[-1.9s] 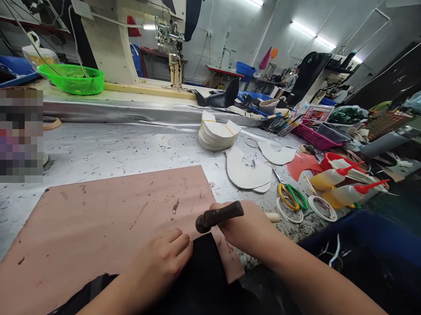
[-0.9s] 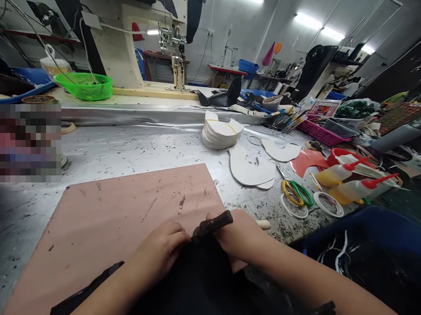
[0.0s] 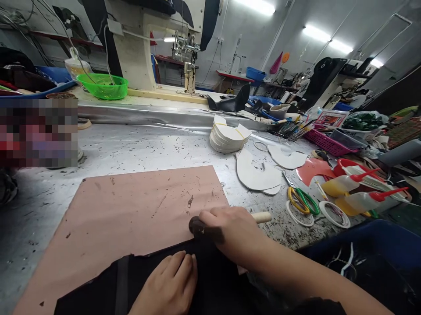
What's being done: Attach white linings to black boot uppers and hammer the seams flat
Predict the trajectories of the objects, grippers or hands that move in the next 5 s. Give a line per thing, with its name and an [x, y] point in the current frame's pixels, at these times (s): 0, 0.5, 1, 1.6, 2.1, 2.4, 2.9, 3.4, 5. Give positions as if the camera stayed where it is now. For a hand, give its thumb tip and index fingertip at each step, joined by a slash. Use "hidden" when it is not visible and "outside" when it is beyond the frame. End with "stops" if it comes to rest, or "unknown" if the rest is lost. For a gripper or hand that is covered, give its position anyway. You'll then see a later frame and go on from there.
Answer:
hammer with wooden handle: [218, 227] [191, 244] [153, 251] [133, 263] [132, 263] [115, 276] [98, 286] [84, 280] [131, 269]
black leather boot upper: [191, 282] [156, 296] [147, 309] [143, 312] [148, 310] outside outside outside [156, 314]
left hand: [184, 276]/[201, 261] [114, 272]/[125, 273] [112, 283]/[121, 291] [112, 277]/[118, 283] [105, 285]/[117, 288] [92, 281]/[106, 289] [84, 292]/[103, 294] outside/[95, 310] outside
right hand: [207, 226]/[207, 231] [194, 245]/[189, 254] [175, 247]/[167, 255] [160, 253]/[151, 259] [154, 253]/[148, 263] [149, 261]/[142, 271] [141, 261]/[137, 273] [132, 257]/[125, 266] [160, 257]/[153, 267]

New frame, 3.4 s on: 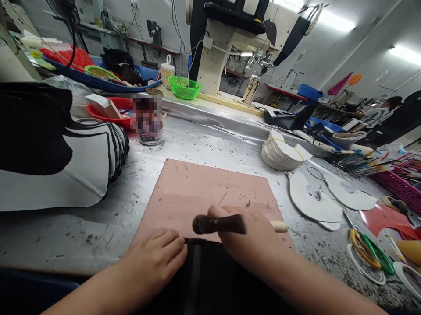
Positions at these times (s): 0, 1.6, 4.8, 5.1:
hammer with wooden handle: [230, 225] [254, 232] [354, 263] [348, 256]
black leather boot upper: [210, 280] [219, 280] [222, 148] [222, 148]
left hand: [178, 252]/[190, 253] [177, 253]/[185, 260] [249, 275]/[256, 269] [267, 300]/[270, 268]
right hand: [220, 226]/[211, 231] [237, 236]/[228, 241] unknown

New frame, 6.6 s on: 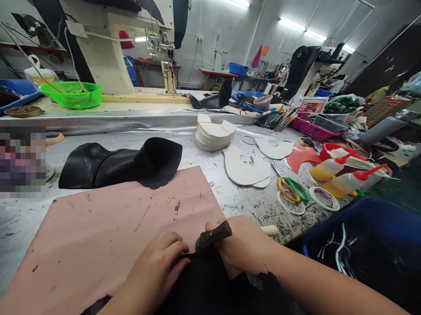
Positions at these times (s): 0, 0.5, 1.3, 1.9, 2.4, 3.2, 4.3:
hammer with wooden handle: [225, 234] [226, 239] [213, 252] [199, 261] [175, 288] outside outside
black leather boot upper: [197, 289] [197, 294] [188, 305] [181, 310] outside outside outside
left hand: [185, 254]/[190, 262] [183, 267]/[194, 269] [172, 268]/[180, 276] [163, 310]/[180, 290] outside/[117, 301] outside outside
right hand: [217, 240]/[215, 242] [216, 243]/[212, 246] [213, 249]/[205, 253] [203, 253]/[199, 260] [190, 269]/[183, 276] [142, 293]/[133, 308] outside

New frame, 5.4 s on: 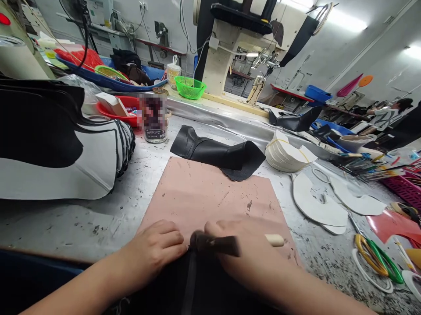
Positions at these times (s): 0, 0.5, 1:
hammer with wooden handle: [227, 244] [228, 228] hidden
left hand: [177, 248]/[188, 257] [176, 250]/[184, 257] [155, 285]/[181, 270]

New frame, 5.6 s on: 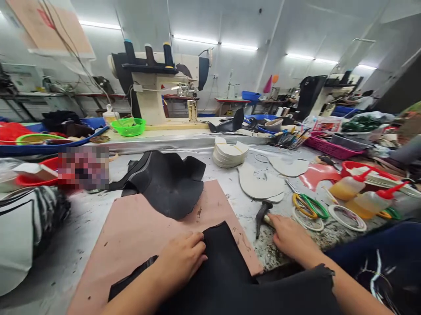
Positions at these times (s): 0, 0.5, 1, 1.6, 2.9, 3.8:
hammer with wooden handle: [271, 220] [244, 208] [240, 196] [235, 203] [226, 210] [211, 220]
black leather boot upper: [217, 276] [216, 258] [220, 252] [218, 258] [216, 265] [198, 279]
left hand: [200, 254]/[204, 251] [209, 228]/[212, 225] [212, 223]/[216, 229] [210, 223]/[213, 229] [199, 228]/[205, 234] [162, 246]/[168, 247]
right hand: [280, 229]/[268, 216] [236, 221]/[233, 221] [239, 210]/[235, 215] [235, 215]/[232, 221] [226, 221]/[222, 223] [213, 230]/[210, 235]

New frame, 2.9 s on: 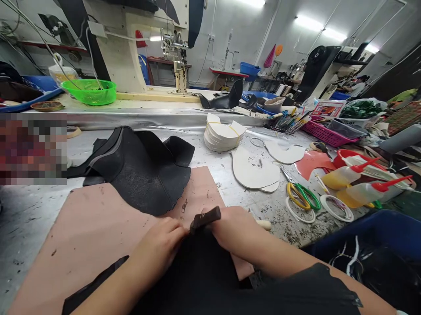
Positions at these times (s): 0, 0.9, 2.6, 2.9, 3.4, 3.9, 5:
hammer with wooden handle: [217, 219] [195, 236] [116, 276] [102, 283] [97, 287] [74, 285] [27, 307]
black leather boot upper: [201, 280] [177, 299] outside outside outside outside outside
left hand: [181, 233]/[189, 238] [130, 260]/[139, 258] [98, 286]/[106, 288] [79, 297]/[99, 302] [76, 301]/[97, 301] [72, 309]/[91, 311] outside
right hand: [215, 222]/[210, 224] [198, 234]/[195, 239] [151, 255]/[143, 258] [151, 253]/[144, 261] [145, 256]/[138, 263] [136, 259]/[129, 266] [110, 272]/[101, 278]

